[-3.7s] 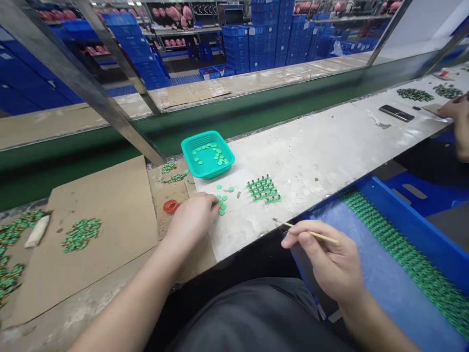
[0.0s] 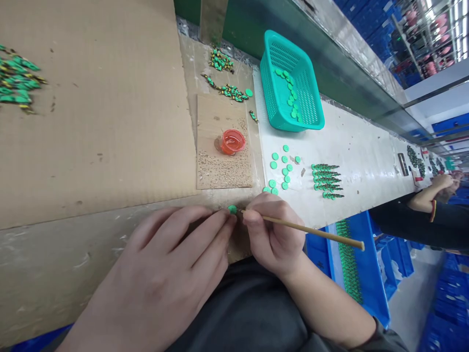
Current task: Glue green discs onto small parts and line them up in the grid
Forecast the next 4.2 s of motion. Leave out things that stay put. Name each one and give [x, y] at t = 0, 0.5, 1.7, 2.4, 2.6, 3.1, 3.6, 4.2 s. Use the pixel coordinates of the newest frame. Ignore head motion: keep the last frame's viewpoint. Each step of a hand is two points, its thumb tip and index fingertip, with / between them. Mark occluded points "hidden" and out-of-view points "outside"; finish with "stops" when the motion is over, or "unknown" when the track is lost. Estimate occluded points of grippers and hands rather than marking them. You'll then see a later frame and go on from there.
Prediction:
wooden glue applicator with needle tip: [300, 228] [297, 223] [276, 95] [305, 213] [297, 215] [293, 213] [321, 212] [279, 247]
small figure with green disc base: [232, 209] [232, 209] [231, 210] [232, 209] [233, 209] [232, 209] [232, 209] [240, 217]
left hand: [221, 251]/[235, 227] [222, 250]/[235, 225] [220, 244]/[234, 225] [223, 245]/[240, 225] [224, 247]/[242, 224] [223, 248]/[239, 226] [224, 245]/[235, 222] [228, 239]/[244, 227]
right hand: [247, 216]/[246, 228] [244, 213]/[245, 228] [233, 113]/[248, 139] [255, 212]/[256, 223] [247, 213]/[250, 225] [243, 213]/[249, 226] [273, 209]/[267, 216] [260, 230]/[249, 236]

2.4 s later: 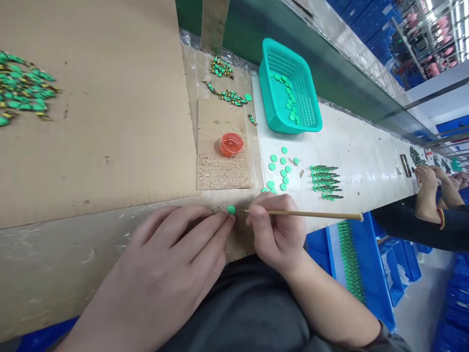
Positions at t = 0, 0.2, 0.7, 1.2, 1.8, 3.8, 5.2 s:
wooden glue applicator with needle tip: [300, 213] [293, 216] [289, 214] [315, 212] [277, 247] [356, 337] [299, 235]
small figure with green disc base: [231, 209] [232, 210] [231, 210] [231, 210] [238, 217] hidden [237, 221]
left hand: [222, 245]/[239, 225] [223, 246]/[241, 224] [222, 247]/[238, 226] [223, 244]/[234, 222] [227, 239]/[242, 227] outside/[292, 323] [230, 217]/[231, 217]
right hand: [252, 212]/[253, 222] [244, 213]/[247, 225] [241, 213]/[247, 226] [269, 210]/[263, 216] [258, 230]/[247, 235] unknown

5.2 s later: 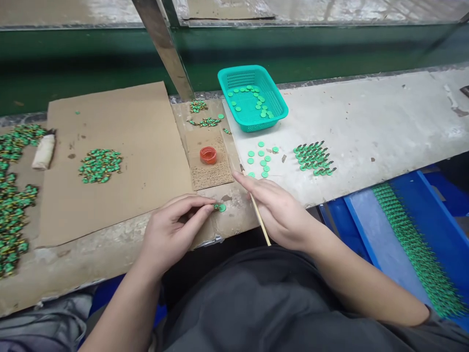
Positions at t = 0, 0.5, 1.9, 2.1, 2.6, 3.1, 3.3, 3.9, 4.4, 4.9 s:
wooden glue applicator with needle tip: [256, 207] [262, 182] [265, 192] [265, 186] [239, 177] [236, 181] [233, 182] [253, 184] [242, 191] [241, 192]
left hand: [211, 205]/[216, 206] [213, 205]/[219, 206] [219, 208]/[224, 208] [220, 208]/[224, 207] [220, 207]/[223, 207] [220, 207]/[222, 208] [220, 207]/[223, 208] [219, 208]/[220, 210] [219, 208]/[220, 210] [215, 210]/[222, 211]
right hand: [257, 200]/[226, 172] [255, 187]/[259, 178] [251, 207]/[247, 212] [248, 206]/[248, 211] [222, 201]/[224, 210] [220, 204]/[222, 213] [219, 203]/[220, 213] [228, 203]/[236, 214] [221, 207]/[221, 212] [222, 207]/[223, 214]

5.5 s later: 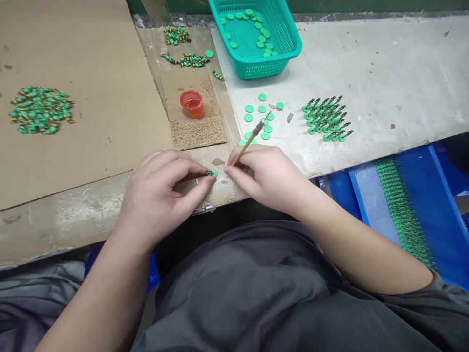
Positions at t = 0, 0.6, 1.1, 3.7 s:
wooden glue applicator with needle tip: [248, 144] [236, 142] [222, 168] [279, 157]
right hand: [223, 167]/[229, 179] [209, 169]/[212, 179] [207, 174]/[204, 183] [249, 170]/[248, 180]

